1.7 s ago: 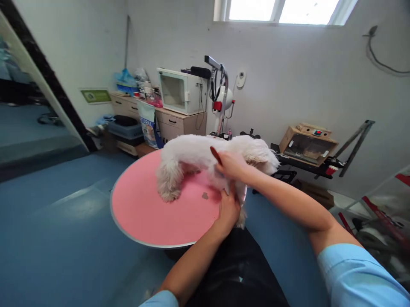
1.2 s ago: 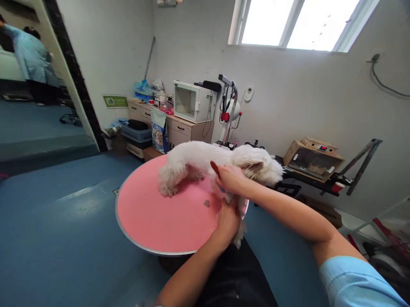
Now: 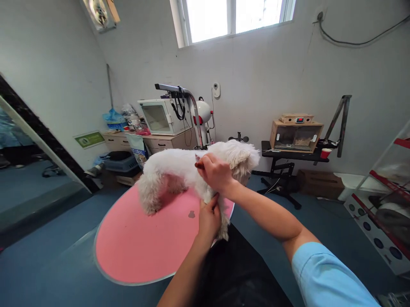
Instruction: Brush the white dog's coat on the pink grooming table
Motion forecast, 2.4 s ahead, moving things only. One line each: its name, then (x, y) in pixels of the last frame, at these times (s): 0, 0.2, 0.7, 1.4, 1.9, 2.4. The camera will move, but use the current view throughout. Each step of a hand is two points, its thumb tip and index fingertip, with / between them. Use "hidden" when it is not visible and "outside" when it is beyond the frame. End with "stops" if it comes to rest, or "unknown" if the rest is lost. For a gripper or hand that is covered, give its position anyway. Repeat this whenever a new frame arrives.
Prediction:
slicker brush with wooden handle: (199, 164) (206, 163) (211, 168) (211, 188) (218, 169) (218, 165)
left hand: (214, 204)/(220, 195) (216, 203)/(220, 193) (216, 205)/(222, 195) (216, 209)/(222, 201) (215, 209)/(221, 202) (213, 209)/(220, 205)
right hand: (196, 168)/(199, 167) (202, 167)/(205, 166) (209, 166)/(213, 169) (209, 171)/(214, 175) (216, 162)/(220, 167) (214, 165)/(219, 169)

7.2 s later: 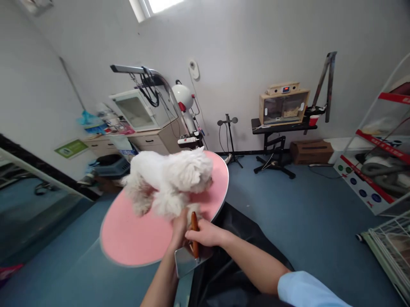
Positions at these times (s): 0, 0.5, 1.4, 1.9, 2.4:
slicker brush with wooden handle: (195, 245) (224, 259) (207, 304) (208, 293) (201, 303)
white fluffy dog: (167, 177) (186, 195) (184, 194) (183, 189) (182, 185)
right hand: (188, 235)/(190, 240) (216, 244)/(215, 250) outside (212, 291)/(206, 286) outside

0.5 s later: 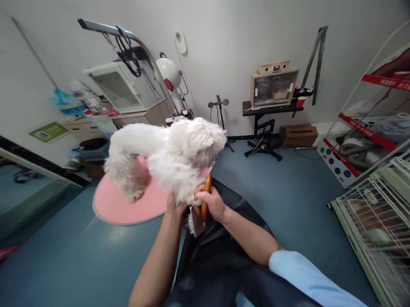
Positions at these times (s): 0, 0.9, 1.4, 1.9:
slicker brush with wooden handle: (202, 207) (192, 249) (195, 247) (189, 254)
right hand: (196, 197)/(196, 201) (181, 258)/(183, 259) (198, 244)/(193, 242) (202, 262)/(194, 270)

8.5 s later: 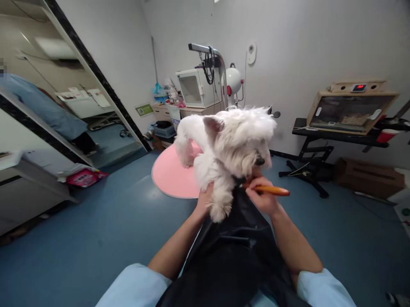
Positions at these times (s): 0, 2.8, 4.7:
slicker brush with wooden handle: (259, 188) (244, 156) (237, 160)
white fluffy dog: (218, 152) (212, 134) hidden
left hand: (213, 179)/(216, 178) (217, 159)/(218, 157) unknown
right hand: (240, 192)/(240, 194) (236, 162)/(239, 163) (231, 164)/(233, 165)

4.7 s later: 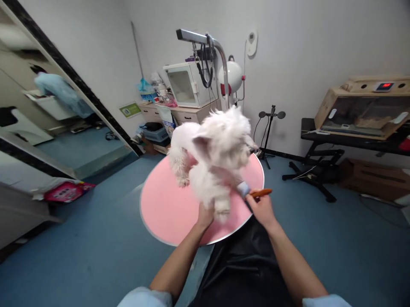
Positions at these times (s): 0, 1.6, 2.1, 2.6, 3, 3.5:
slicker brush with wooden handle: (252, 193) (242, 194) (256, 200) (240, 206) (254, 206) (262, 207)
right hand: (244, 200)/(247, 200) (235, 203)/(235, 202) (246, 205)/(249, 204) (241, 212)/(244, 210) (247, 206)/(249, 205) (252, 208)/(254, 208)

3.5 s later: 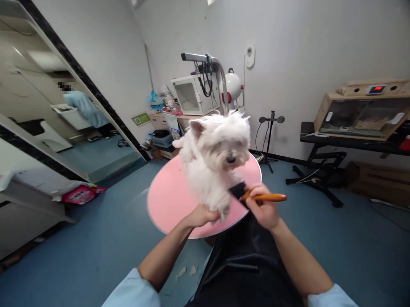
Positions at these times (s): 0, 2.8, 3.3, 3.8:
slicker brush with wooden handle: (253, 196) (267, 231) (273, 219) (241, 219)
white fluffy dog: (213, 159) (219, 167) (219, 152) (221, 157)
left hand: (219, 216)/(219, 213) (225, 185)/(229, 189) unknown
right hand: (244, 197)/(246, 197) (261, 217)/(261, 227) (270, 199)/(263, 208) (239, 209)/(240, 213)

